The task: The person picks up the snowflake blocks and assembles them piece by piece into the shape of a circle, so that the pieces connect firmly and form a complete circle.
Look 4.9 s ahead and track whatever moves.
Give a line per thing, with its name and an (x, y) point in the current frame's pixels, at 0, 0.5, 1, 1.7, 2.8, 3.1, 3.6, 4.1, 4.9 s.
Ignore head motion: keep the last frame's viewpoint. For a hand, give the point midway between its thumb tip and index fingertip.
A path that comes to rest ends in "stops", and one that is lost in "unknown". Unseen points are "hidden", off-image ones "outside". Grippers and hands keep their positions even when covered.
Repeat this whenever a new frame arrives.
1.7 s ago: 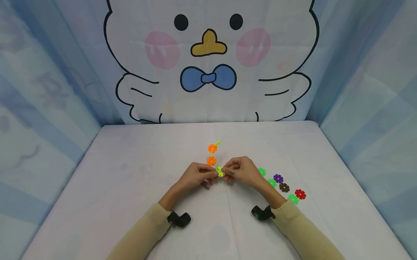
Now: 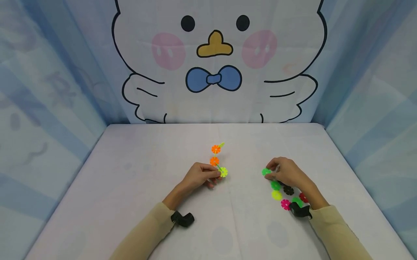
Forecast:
green snowflake block: (267, 173) (252, 171) (234, 171) (229, 170) stops
right hand: (266, 174) (253, 170) (236, 171) (232, 172) (230, 171) (230, 172) (229, 172) (228, 171) (264, 177)

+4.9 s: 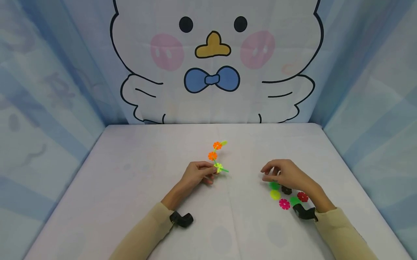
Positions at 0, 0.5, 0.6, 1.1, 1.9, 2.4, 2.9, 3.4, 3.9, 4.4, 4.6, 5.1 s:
green snowflake block: (274, 185) (274, 185) (274, 185) (274, 185) (239, 176) (232, 175) stops
right hand: (263, 177) (273, 184) (274, 185) (275, 183) (241, 174) (234, 174) stops

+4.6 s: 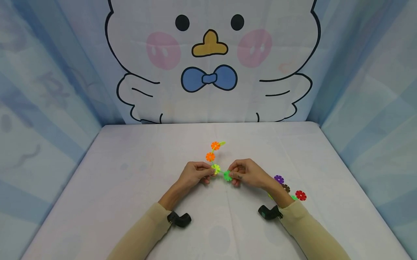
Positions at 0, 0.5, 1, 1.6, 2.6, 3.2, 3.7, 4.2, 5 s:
yellow snowflake block: (216, 169) (217, 169) (214, 164) (211, 163) stops
green snowflake block: (222, 172) (222, 172) (219, 169) (217, 169) stops
green snowflake block: (227, 176) (227, 176) (224, 173) (222, 174) (221, 173) stops
purple snowflake block: (279, 179) (279, 179) (279, 179) (279, 179) (279, 179) (275, 175) (243, 171) (228, 173) (226, 172)
right hand: (230, 174) (229, 173) (227, 171) (225, 171) (278, 180) (274, 175) (244, 170) (230, 173) (229, 173)

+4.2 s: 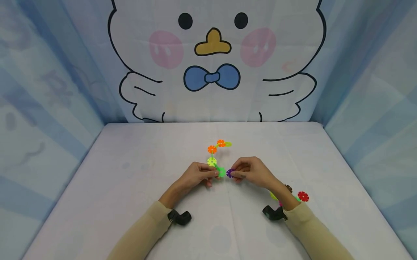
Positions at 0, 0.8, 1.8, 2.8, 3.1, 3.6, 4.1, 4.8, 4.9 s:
brown snowflake block: (288, 188) (288, 188) (288, 188) (288, 188) (288, 188) (288, 188) (285, 186) (236, 172) (234, 173)
right hand: (232, 173) (231, 173) (229, 174) (229, 171) (253, 177) (285, 189) (284, 185) (238, 171) (236, 171)

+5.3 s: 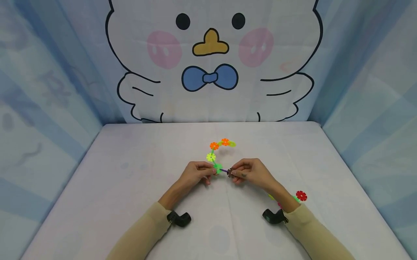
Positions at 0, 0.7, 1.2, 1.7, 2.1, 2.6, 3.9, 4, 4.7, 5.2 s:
left hand: (217, 170) (217, 171) (217, 171) (216, 171) (216, 171) (217, 171) (223, 176) stops
right hand: (233, 171) (232, 171) (232, 171) (231, 172) (230, 172) (230, 171) (235, 172) (245, 173) (299, 195) (296, 191)

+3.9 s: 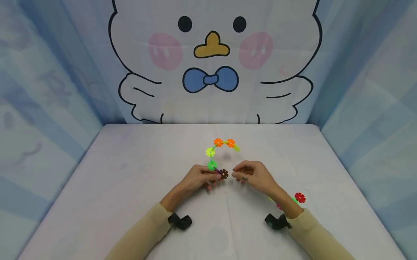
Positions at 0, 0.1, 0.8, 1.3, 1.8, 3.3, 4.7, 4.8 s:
green snowflake block: (212, 165) (213, 166) (212, 166) (211, 164) (211, 164) (207, 163) (204, 165) (203, 165)
purple snowflake block: (218, 171) (219, 172) (218, 171) (217, 169) (216, 169) (213, 168) (209, 170) (209, 171)
brown snowflake block: (224, 174) (224, 175) (224, 174) (223, 174) (222, 172) (218, 171) (215, 174) (214, 175)
red snowflake block: (300, 197) (300, 197) (300, 197) (296, 194) (243, 175) (225, 170) (221, 173) (220, 174)
left hand: (222, 177) (223, 177) (222, 176) (221, 176) (220, 174) (217, 173) (213, 176) (213, 176)
right hand: (234, 173) (244, 174) (298, 197) (295, 193) (246, 176) (227, 171) (223, 175) (223, 175)

